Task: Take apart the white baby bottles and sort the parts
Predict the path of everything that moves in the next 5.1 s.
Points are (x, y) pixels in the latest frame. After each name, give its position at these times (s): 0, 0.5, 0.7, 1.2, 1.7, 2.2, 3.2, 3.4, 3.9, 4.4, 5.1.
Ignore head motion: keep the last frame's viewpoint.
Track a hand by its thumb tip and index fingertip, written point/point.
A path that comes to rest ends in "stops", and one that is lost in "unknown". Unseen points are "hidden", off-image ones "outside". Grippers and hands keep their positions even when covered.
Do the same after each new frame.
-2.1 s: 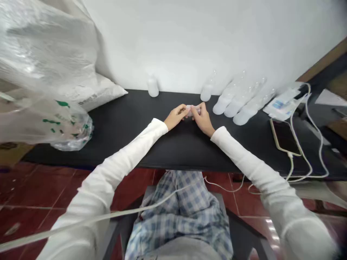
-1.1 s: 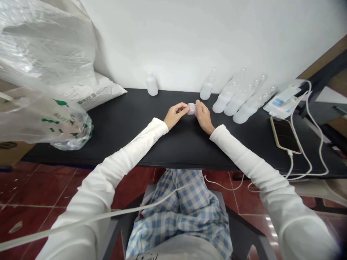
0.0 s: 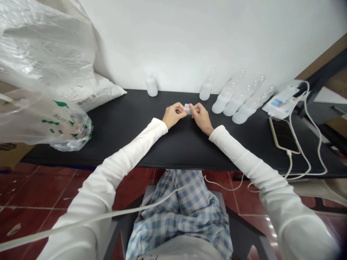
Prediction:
white screw ring: (187, 109) (184, 106) (183, 107) (178, 111) (182, 108) (177, 108) (184, 109) (182, 111) (186, 105) (170, 104) (170, 103)
clear bottle nipple: hidden hidden hidden hidden hidden (182, 107) (186, 109) (184, 111) (190, 103) (188, 109) (187, 105)
clear dome cap: (191, 109) (191, 107) (190, 108) (184, 111) (189, 108) (195, 99) (202, 103) stops
left hand: (185, 113)/(183, 112) (183, 108)/(180, 108) (183, 106)/(179, 109) (183, 100)/(177, 110) (184, 103)/(179, 109) (173, 100)/(173, 106) (182, 103)/(180, 109) (182, 103)/(179, 110) (189, 103)/(183, 106) (169, 96)/(165, 104) (165, 100)/(166, 100)
right hand: (189, 103)/(194, 112) (187, 109)/(185, 105) (190, 110)/(184, 112) (184, 117)/(178, 114) (187, 108)/(188, 104) (196, 105)/(192, 98) (187, 111)/(188, 114) (187, 113)/(184, 117) (189, 106)/(190, 106) (192, 110)/(186, 112) (218, 91)/(220, 77)

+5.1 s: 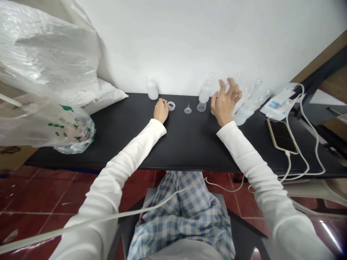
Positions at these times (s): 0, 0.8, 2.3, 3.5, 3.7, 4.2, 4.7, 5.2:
white baby bottle: (217, 104) (215, 103) (175, 109) (175, 107) (168, 100) (161, 95) stops
white screw ring: (227, 94) (227, 96) (187, 110) (189, 108) (195, 104) (192, 105) (188, 107) (191, 111)
clear dome cap: (232, 88) (234, 91) (193, 112) (195, 108) (201, 106) (197, 108) (195, 107) (198, 110)
left hand: (165, 103)/(166, 103) (186, 116)/(188, 112) (169, 98)/(170, 105) (166, 95)/(168, 104) (155, 92)/(159, 101) (164, 105)/(156, 98) (163, 102)/(155, 96) (185, 103)/(186, 112)
right hand: (216, 94)/(218, 81) (222, 90)/(229, 87) (187, 115)/(189, 108) (196, 109)/(191, 109) (199, 107)/(195, 105) (194, 112)/(193, 103) (189, 112)/(193, 103) (193, 106)/(198, 110)

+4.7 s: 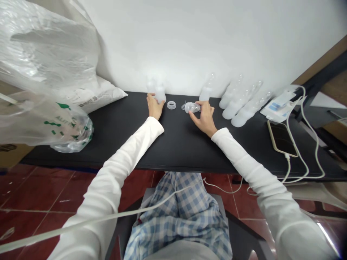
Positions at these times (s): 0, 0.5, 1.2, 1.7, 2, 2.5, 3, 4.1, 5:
white screw ring: (188, 108) (191, 111) (193, 112) (188, 110) (186, 110) (183, 113) (184, 112) (182, 111) (181, 116)
clear dome cap: (195, 108) (198, 110) (199, 111) (195, 110) (193, 110) (189, 114) (190, 114) (188, 112) (187, 117)
left hand: (163, 102)/(155, 95) (185, 103)/(186, 113) (190, 109)/(190, 111) (186, 112)/(184, 113) (184, 112)/(182, 113) (182, 113)/(178, 113) (184, 106)/(180, 112) (182, 102)/(178, 111) (182, 106)/(178, 114)
right hand: (189, 112)/(194, 103) (193, 107)/(199, 110) (197, 104)/(199, 114) (190, 107)/(196, 112) (187, 110)/(192, 110) (186, 118)/(184, 115) (186, 119)/(187, 112) (184, 120)/(183, 109) (187, 121)/(182, 113)

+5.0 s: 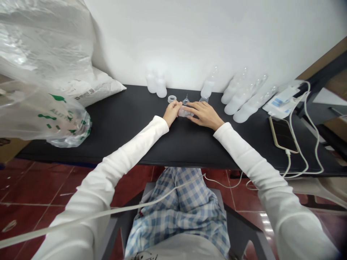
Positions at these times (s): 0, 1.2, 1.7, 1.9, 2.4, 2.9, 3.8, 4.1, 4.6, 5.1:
clear dome cap: (189, 113) (188, 110) (191, 107) (190, 108) (188, 110) (186, 113) (190, 106) (188, 107) (206, 91) (208, 98)
left hand: (183, 101)/(179, 109) (184, 99)/(182, 108) (184, 103)/(180, 108) (183, 104)/(179, 108) (182, 102)/(177, 108) (182, 103)/(177, 109) (181, 102)/(180, 106) (179, 102)/(178, 107) (175, 101)/(173, 106) (176, 101)/(174, 106)
right hand: (188, 117)/(183, 108) (191, 114)/(184, 112) (187, 112)/(188, 103) (186, 114)/(186, 102) (192, 113)/(179, 112) (192, 115)/(180, 117) (192, 108)/(186, 103) (195, 110)/(185, 109) (205, 98)/(207, 85) (206, 98)/(208, 93)

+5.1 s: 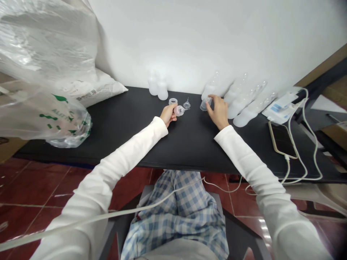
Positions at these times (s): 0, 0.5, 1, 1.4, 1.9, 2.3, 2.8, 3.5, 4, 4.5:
white screw ring: (179, 110) (179, 111) (188, 110) (189, 110) (189, 109) (186, 110) (179, 102) (169, 101) (173, 106) (173, 105)
clear bottle nipple: (183, 110) (184, 111) (191, 111) (194, 111) (194, 110) (190, 111) (190, 110) (192, 110) stops
left hand: (177, 104)/(175, 109) (178, 104)/(175, 109) (188, 107)/(187, 111) (191, 114)/(190, 105) (192, 113)/(191, 106) (188, 103)/(186, 113) (179, 98)/(174, 100) (171, 104)/(167, 98) (174, 110)/(171, 103) (171, 109)/(170, 99)
right hand: (206, 101)/(208, 96) (206, 101)/(207, 94) (191, 113)/(191, 110) (190, 113)/(192, 109) (189, 113)/(192, 111) (191, 114)/(191, 115) (192, 112)/(188, 109) (194, 112)/(194, 108) (200, 106)/(198, 105) (215, 88)/(214, 81)

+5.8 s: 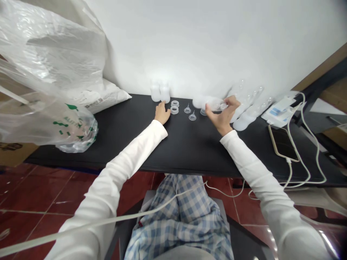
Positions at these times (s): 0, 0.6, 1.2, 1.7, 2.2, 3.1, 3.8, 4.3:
white baby bottle: (204, 103) (188, 114) (182, 113) (178, 112) (178, 113) (154, 93) (157, 96) (156, 96)
bottle top with ring and clear cap: (221, 105) (203, 114) (198, 116) (194, 114) (194, 117) (195, 113) (192, 114) (193, 116)
left hand: (169, 111)/(168, 102) (191, 120)/(187, 107) (178, 101)/(177, 109) (172, 98)/(173, 110) (173, 98)/(173, 108) (156, 96)/(149, 95) (161, 107)/(154, 97) (181, 105)/(181, 113)

